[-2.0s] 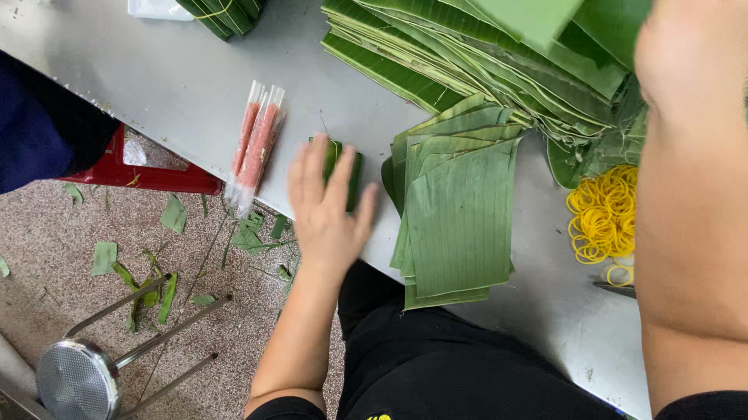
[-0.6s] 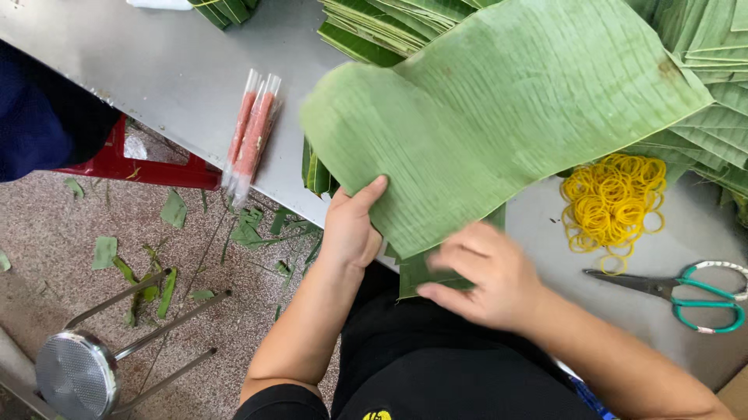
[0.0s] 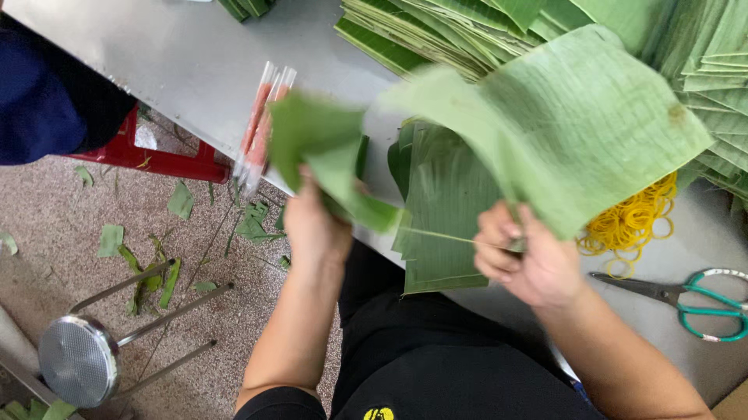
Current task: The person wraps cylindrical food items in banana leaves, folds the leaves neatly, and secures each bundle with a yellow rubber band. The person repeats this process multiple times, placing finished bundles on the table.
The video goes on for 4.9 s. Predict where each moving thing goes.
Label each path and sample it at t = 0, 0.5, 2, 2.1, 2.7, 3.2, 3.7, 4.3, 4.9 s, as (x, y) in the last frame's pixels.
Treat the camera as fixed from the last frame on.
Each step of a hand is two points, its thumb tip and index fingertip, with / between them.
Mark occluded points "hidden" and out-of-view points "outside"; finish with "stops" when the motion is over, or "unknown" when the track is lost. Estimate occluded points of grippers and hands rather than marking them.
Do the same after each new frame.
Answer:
large pale banana leaf: (573, 134) (457, 175) (420, 194) (440, 212) (455, 269) stops
glossy green banana leaf piece: hidden hidden hidden hidden hidden hidden (531, 10) (441, 181) (410, 206)
narrow banana leaf strip: hidden hidden hidden hidden (291, 189) (363, 154) (396, 188) (362, 148) (362, 214)
left hand: (304, 167)/(322, 152) (404, 189)/(409, 170) (399, 190)/(363, 136) (427, 199)/(385, 137) (296, 188)/(322, 176) (399, 216)/(407, 198) (394, 189)/(428, 189) (381, 211)/(386, 197) (354, 260)/(359, 247)
right hand: (521, 210)/(515, 240) (458, 237)/(449, 218) outside outside (609, 104)/(591, 118) (371, 212)/(340, 175) outside (429, 325)/(424, 316) (427, 223)/(450, 158)

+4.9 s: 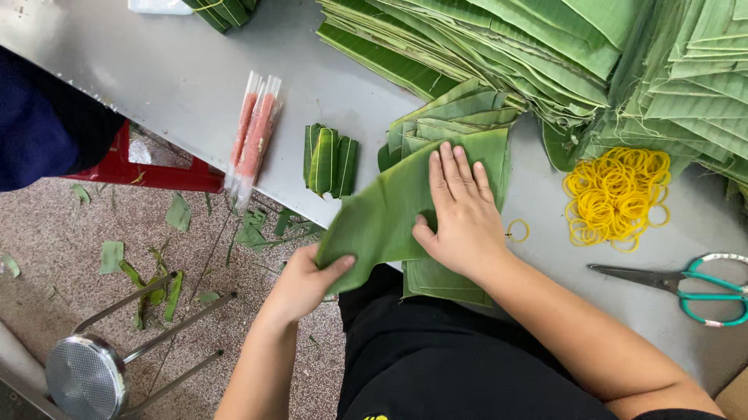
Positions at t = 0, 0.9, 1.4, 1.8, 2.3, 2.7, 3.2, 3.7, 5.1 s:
glossy green banana leaf piece: (403, 204) (414, 337) (388, 197) (419, 187) (465, 221) (470, 238) (458, 210) (473, 230) (459, 210)
narrow banana leaf strip: (355, 215) (363, 343) hidden hidden hidden hidden hidden hidden hidden
pink sausage in plastic sleeve: (256, 136) (256, 136) (256, 136) (256, 136) (256, 136) (256, 136) (256, 136) (256, 136) (283, 192)
left hand: (351, 261)/(355, 248) (340, 349)/(369, 344) (354, 230)/(362, 216) (383, 221)/(407, 206) (437, 229)/(443, 219) (435, 230)/(441, 217) (419, 195)/(452, 186) (477, 285)/(487, 262) (312, 169)/(305, 151)
right hand: (421, 220)/(440, 153) (412, 210)/(435, 153) (450, 240)/(442, 215) (420, 273)/(403, 247) (515, 224)/(467, 198) (463, 253)/(452, 233) (463, 246)/(475, 237) (457, 236)/(455, 206) (467, 244)/(459, 223)

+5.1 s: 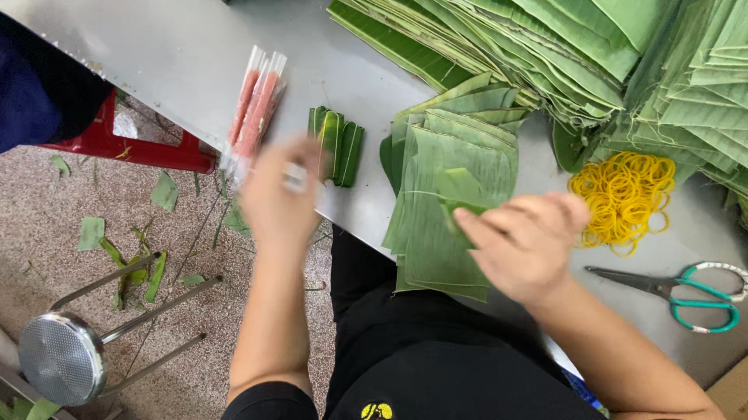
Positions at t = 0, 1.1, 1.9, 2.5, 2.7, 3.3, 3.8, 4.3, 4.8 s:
large pale banana leaf: (444, 216) (444, 216) (444, 216) (444, 216) (444, 216) (492, 185) (485, 176) (487, 164) hidden
glossy green banana leaf piece: (465, 204) (461, 200) (463, 194) (456, 188) (456, 190) (458, 230) (461, 224) hidden hidden
pink sausage in plastic sleeve: (286, 175) (447, 239) (455, 210) hidden hidden hidden hidden hidden hidden
left hand: (318, 152)/(312, 133) (407, 236)/(417, 241) (444, 226)/(444, 209) (443, 238)/(447, 224) (444, 288)/(449, 273) (452, 230)/(457, 217) (453, 235)/(453, 216) (451, 205)/(456, 182) (464, 199)/(457, 165)
right hand: (472, 240)/(467, 217) (486, 242)/(485, 258) (468, 232)/(465, 215) (462, 213)/(458, 191) (464, 219)/(460, 197) (469, 242)/(472, 216) (468, 240)/(475, 217) (468, 207)/(474, 183) (484, 201)/(489, 156)

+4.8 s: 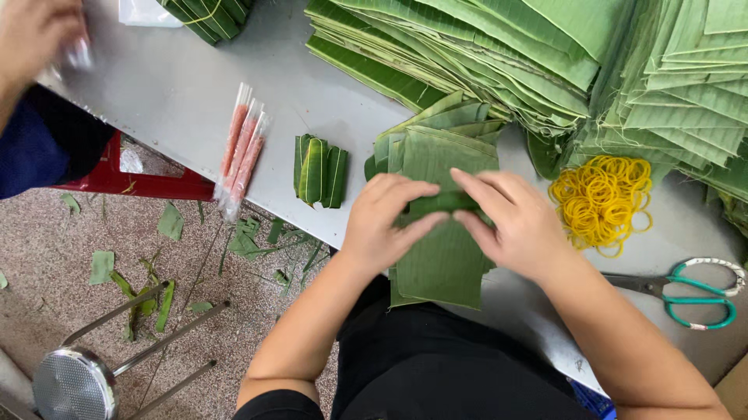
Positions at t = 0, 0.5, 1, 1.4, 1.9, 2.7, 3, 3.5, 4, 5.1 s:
rolled banana leaf bundle: (442, 204) (420, 244) (451, 271) (443, 267) (455, 276) (475, 291) (453, 262) (426, 255) (411, 255) (415, 257)
yellow rubber band: (508, 231) (508, 231) (508, 231) (508, 231) hidden hidden (507, 234) (457, 245) (447, 257) (461, 219)
left hand: (440, 217)/(430, 186) (441, 263)/(440, 222) (438, 312)/(439, 209) (446, 286)/(449, 227) (433, 281)/(473, 261) (475, 316)/(469, 244) (460, 310)/(437, 217) (412, 306)/(440, 214) (393, 297)/(447, 220) (446, 282)/(395, 231)
right hand: (461, 217)/(459, 175) (449, 251)/(447, 207) (453, 314)/(451, 233) (444, 309)/(439, 243) (434, 293)/(439, 268) (483, 255)/(467, 244) (514, 234)/(512, 214) (464, 240)/(469, 232) (466, 247)/(455, 238) (466, 246)/(446, 198)

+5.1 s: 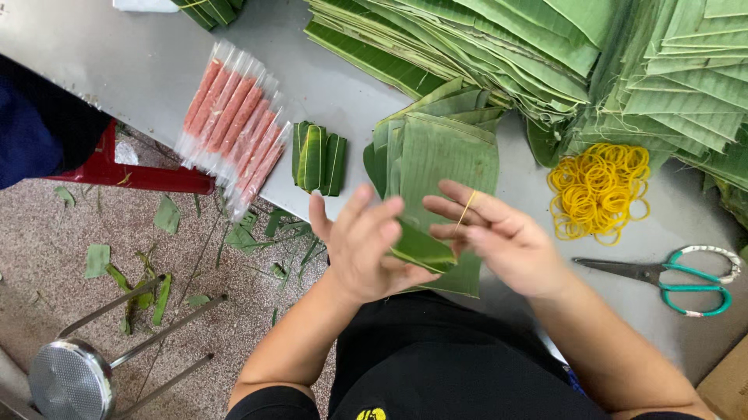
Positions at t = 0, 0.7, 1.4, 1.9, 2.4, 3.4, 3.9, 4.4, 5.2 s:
rolled banana leaf bundle: (418, 247) (447, 272) (285, 164) (291, 133) stops
yellow rubber band: (466, 209) (470, 266) hidden hidden hidden hidden hidden hidden hidden
smooth green banana leaf piece: hidden hidden outside (482, 23) (484, 123) (442, 195) (462, 188) (467, 254) (460, 244)
left hand: (450, 273)/(399, 220) (443, 328)/(460, 221) (281, 204)/(279, 158) (313, 173)/(344, 157) (387, 149)/(380, 121) (389, 218)/(396, 201) (407, 214)/(434, 201) (432, 241)/(450, 227) (441, 211)/(448, 214)
right hand: (471, 237)/(450, 187) (473, 246)/(452, 231) outside (570, 86)/(570, 80) (582, 168)/(600, 125) (570, 141)/(576, 144) (445, 261)/(441, 236) (476, 268)/(467, 222) (469, 269)/(469, 252)

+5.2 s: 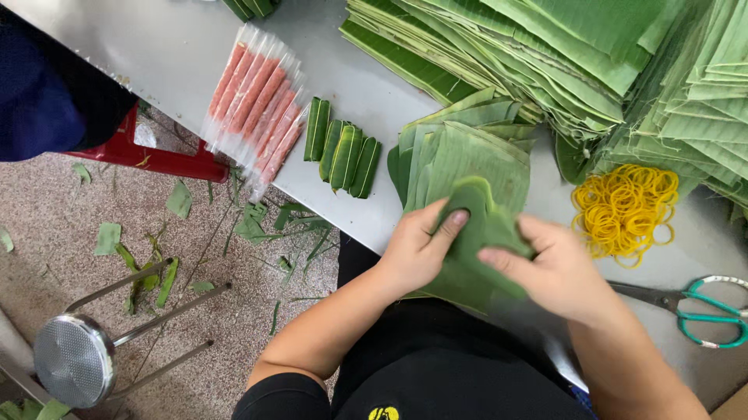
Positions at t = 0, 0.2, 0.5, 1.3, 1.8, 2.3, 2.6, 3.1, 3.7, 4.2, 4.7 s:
smooth green banana leaf piece: (473, 245) (428, 181) (482, 260) (473, 285) (489, 187) (462, 197) (462, 205) (460, 200) (463, 204) (461, 202) (467, 204)
pink sausage in plastic sleeve: (282, 152) (282, 152) (282, 152) (282, 152) (282, 152) (282, 152) (282, 152) (292, 141) (451, 224) (461, 221) hidden
left hand: (456, 211)/(462, 215) (434, 183)/(453, 197) (476, 278)/(493, 263) (478, 300)/(480, 286) (440, 295)/(464, 249) (437, 291)/(455, 247) (395, 256)/(391, 232) (296, 162)/(282, 152) (424, 216)/(433, 215) (448, 235)/(448, 218) (456, 227)/(461, 205)
right hand: (483, 271)/(483, 254) (484, 354)/(488, 333) (484, 221)/(494, 207) (469, 271)/(499, 267) (498, 202)/(499, 192) (456, 231)/(446, 210) (445, 243)/(438, 225) (436, 245)/(438, 221) (483, 238)/(482, 244) (472, 242)/(478, 225) (472, 231)/(476, 210)

